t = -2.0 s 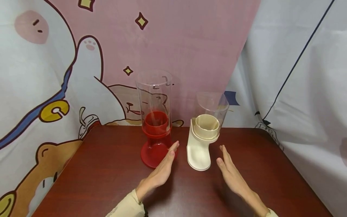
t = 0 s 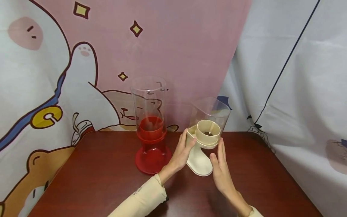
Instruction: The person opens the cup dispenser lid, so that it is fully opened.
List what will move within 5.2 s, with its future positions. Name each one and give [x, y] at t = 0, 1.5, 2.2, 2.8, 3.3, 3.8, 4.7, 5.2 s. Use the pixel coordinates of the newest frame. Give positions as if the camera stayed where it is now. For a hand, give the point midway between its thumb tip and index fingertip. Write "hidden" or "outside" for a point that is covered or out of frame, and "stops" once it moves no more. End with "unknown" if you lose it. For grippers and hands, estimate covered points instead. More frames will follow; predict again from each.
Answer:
cream cup dispenser base: [203, 146] [205, 146] [205, 150] [206, 166] [207, 179] stops
clear D-shaped dispenser lid: [209, 119] [213, 120] [213, 125] [215, 139] [215, 152] [218, 152] stops
left hand: [195, 133] [201, 133] [205, 139] [204, 155] [203, 169] [204, 171] [203, 173] [202, 173]
right hand: [221, 146] [225, 129] [222, 135] [225, 152] [227, 167] [240, 146] [234, 144] [236, 143]

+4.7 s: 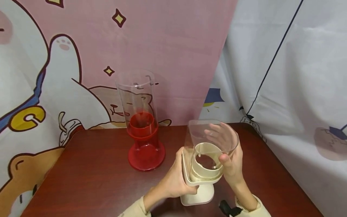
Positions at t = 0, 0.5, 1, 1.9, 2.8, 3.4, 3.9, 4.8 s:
clear D-shaped dispenser lid: [210, 148] [211, 149] [210, 147] [227, 135] [247, 126] [246, 135] [241, 137] [240, 136]
right hand: [226, 139] [227, 139] [226, 138] [253, 119] [263, 119] [261, 129] [253, 131] [235, 131]

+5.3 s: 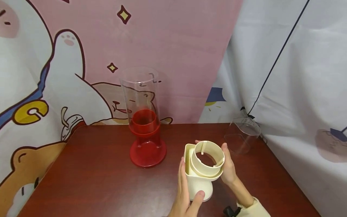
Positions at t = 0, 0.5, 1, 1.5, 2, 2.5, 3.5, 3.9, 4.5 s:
cream cup dispenser base: [203, 171] [203, 171] [202, 171] [204, 169] [206, 163] [213, 145] [215, 135] stops
left hand: [197, 178] [190, 156] [191, 166] [194, 151] [197, 145] [206, 130] [210, 119] [202, 127] [197, 145]
right hand: [216, 144] [227, 151] [222, 135] [226, 144] [225, 140] [231, 127] [236, 117] [241, 125] [240, 144]

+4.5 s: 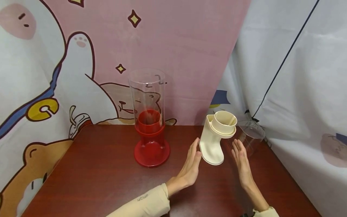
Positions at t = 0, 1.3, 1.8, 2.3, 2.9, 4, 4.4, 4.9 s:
red cup dispenser base: [151, 137] [151, 137] [152, 138] [151, 141] [151, 143] [151, 146] [152, 153] [151, 174]
tall clear cylindrical dispenser lid: [148, 100] [148, 100] [149, 101] [150, 102] [149, 104] [150, 106] [151, 113] [150, 133]
left hand: [202, 146] [137, 141] [138, 128] [152, 142] [143, 135] [140, 124] [138, 130] [135, 149]
right hand: [244, 146] [191, 137] [170, 129] [170, 123] [165, 135] [167, 123] [168, 131] [169, 149]

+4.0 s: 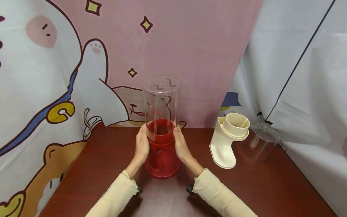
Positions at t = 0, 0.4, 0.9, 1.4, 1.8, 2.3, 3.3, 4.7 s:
red cup dispenser base: [162, 148] [162, 155] [162, 175] [162, 179] stops
tall clear cylindrical dispenser lid: [161, 108] [162, 115] [162, 134] [161, 137] [159, 138] [157, 137] [165, 133] [192, 137]
left hand: [152, 126] [149, 131] [147, 150] [153, 168] [157, 170] stops
right hand: [178, 124] [179, 132] [181, 150] [188, 135] [178, 124] [174, 120] [182, 104] [202, 120]

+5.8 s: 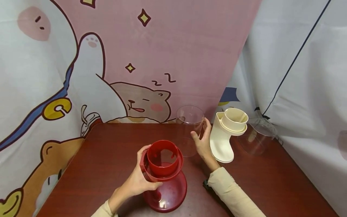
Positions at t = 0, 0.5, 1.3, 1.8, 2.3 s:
red cup dispenser base: [163, 175] [164, 174] [158, 172] [159, 172] [152, 164]
left hand: [160, 164] [146, 163] [145, 145] [141, 154] [135, 140]
right hand: [204, 124] [187, 135] [176, 153] [176, 141] [169, 140]

